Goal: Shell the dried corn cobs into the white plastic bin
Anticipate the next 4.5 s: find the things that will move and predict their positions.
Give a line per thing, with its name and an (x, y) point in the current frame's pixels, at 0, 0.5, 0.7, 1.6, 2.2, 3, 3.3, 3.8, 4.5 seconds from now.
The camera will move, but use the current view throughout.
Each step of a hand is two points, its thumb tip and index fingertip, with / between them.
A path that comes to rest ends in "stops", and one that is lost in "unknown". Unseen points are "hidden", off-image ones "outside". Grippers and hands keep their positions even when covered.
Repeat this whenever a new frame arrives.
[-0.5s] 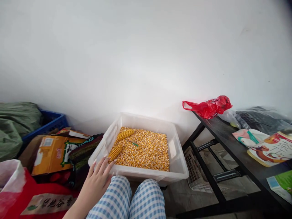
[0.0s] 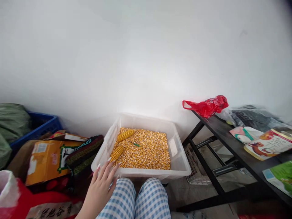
short dried corn cob: hidden (226, 197) (175, 152) (151, 141) (151, 145) (134, 142) (137, 143) (145, 145) (148, 159)
left hand: (116, 178)/(119, 164) (146, 179)/(150, 164) (160, 164)/(161, 150) (153, 154)/(138, 136) (155, 161)/(151, 148) (131, 143)/(142, 138) (132, 143)/(145, 139) (140, 142)/(149, 138) (149, 156)/(152, 152)

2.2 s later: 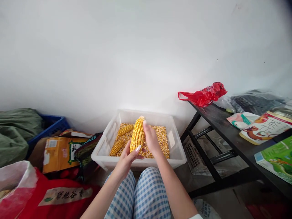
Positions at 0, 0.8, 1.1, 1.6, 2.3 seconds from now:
short dried corn cob: (137, 135) (122, 133) (124, 133) (133, 135) (136, 148)
left hand: (140, 148)/(139, 138) (118, 134)/(130, 129) (119, 133)/(133, 130) (126, 132)/(138, 129) (137, 145)/(142, 142)
right hand: (146, 125)/(145, 134) (143, 135)/(143, 146) (143, 137)/(141, 147) (143, 125)/(141, 134) (168, 124)/(165, 133)

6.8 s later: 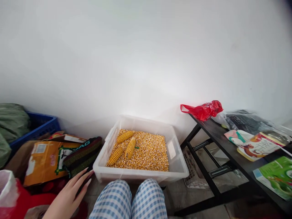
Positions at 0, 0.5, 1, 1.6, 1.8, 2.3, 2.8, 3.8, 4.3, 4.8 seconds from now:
long dried corn cob: hidden (149, 149) (147, 129) (134, 121) (133, 122) (121, 121) (141, 126) (148, 141) (140, 146) (132, 150)
left hand: (89, 185)/(93, 173) (134, 171)/(133, 151) (145, 142)/(146, 137) (137, 129)/(140, 130) (136, 129)/(139, 129) (120, 124)/(130, 122) (139, 136)/(140, 132) (146, 157)/(139, 138) (137, 165)/(134, 149) (134, 164)/(133, 156)

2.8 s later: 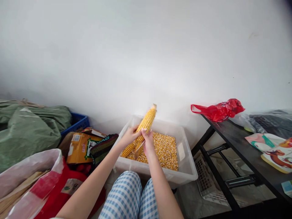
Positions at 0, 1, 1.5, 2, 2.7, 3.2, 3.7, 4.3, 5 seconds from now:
long dried corn cob: (146, 122) (152, 135) (145, 140) (139, 143) (135, 142) (127, 138) (133, 140) (131, 138) (134, 136)
left hand: (144, 131)/(146, 128) (149, 149)/(145, 133) (141, 156)/(140, 143) (140, 155)/(140, 149) (135, 147)/(137, 146) (127, 141)/(131, 138) (133, 146)/(135, 142) (130, 145)/(133, 141) (137, 150)/(133, 138)
right hand: (144, 131)/(145, 128) (165, 124)/(157, 124) unknown

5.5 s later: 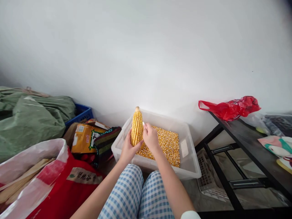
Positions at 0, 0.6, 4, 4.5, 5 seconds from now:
short dried corn cob: (144, 140) (144, 140) (144, 140) (146, 137) (158, 116)
long dried corn cob: (137, 127) (139, 123) (152, 123) stops
left hand: (141, 141)/(133, 128) (143, 138)/(127, 123) (150, 137)/(147, 136) (151, 135)/(147, 134) (157, 113)/(159, 115)
right hand: (145, 126)/(144, 131) (154, 122)/(153, 129) (148, 141)/(148, 141) (160, 130)/(159, 131) (176, 115)/(172, 118)

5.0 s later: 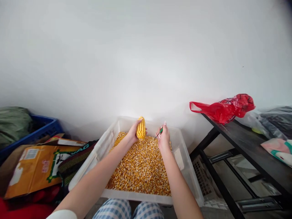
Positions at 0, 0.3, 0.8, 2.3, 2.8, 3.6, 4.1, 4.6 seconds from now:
small green-handled screwdriver: (160, 133) (161, 133) (153, 133) hidden hidden hidden hidden hidden
left hand: (142, 121)/(145, 124) (139, 121)/(146, 125) (139, 120)/(145, 123) (123, 121)/(122, 132) unknown
right hand: (166, 122)/(161, 127) (166, 125)/(162, 133) (148, 130)/(148, 132) (155, 131)/(147, 138) (155, 131)/(148, 137) (151, 132)/(143, 139) (155, 130)/(148, 137) (156, 131)/(146, 139)

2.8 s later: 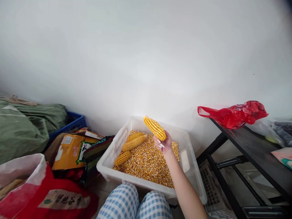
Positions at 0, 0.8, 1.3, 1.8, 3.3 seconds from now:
right hand: (164, 130)/(157, 134) (160, 130)/(153, 135) (164, 129)/(157, 134) (164, 130)/(156, 136) (171, 125)/(166, 132)

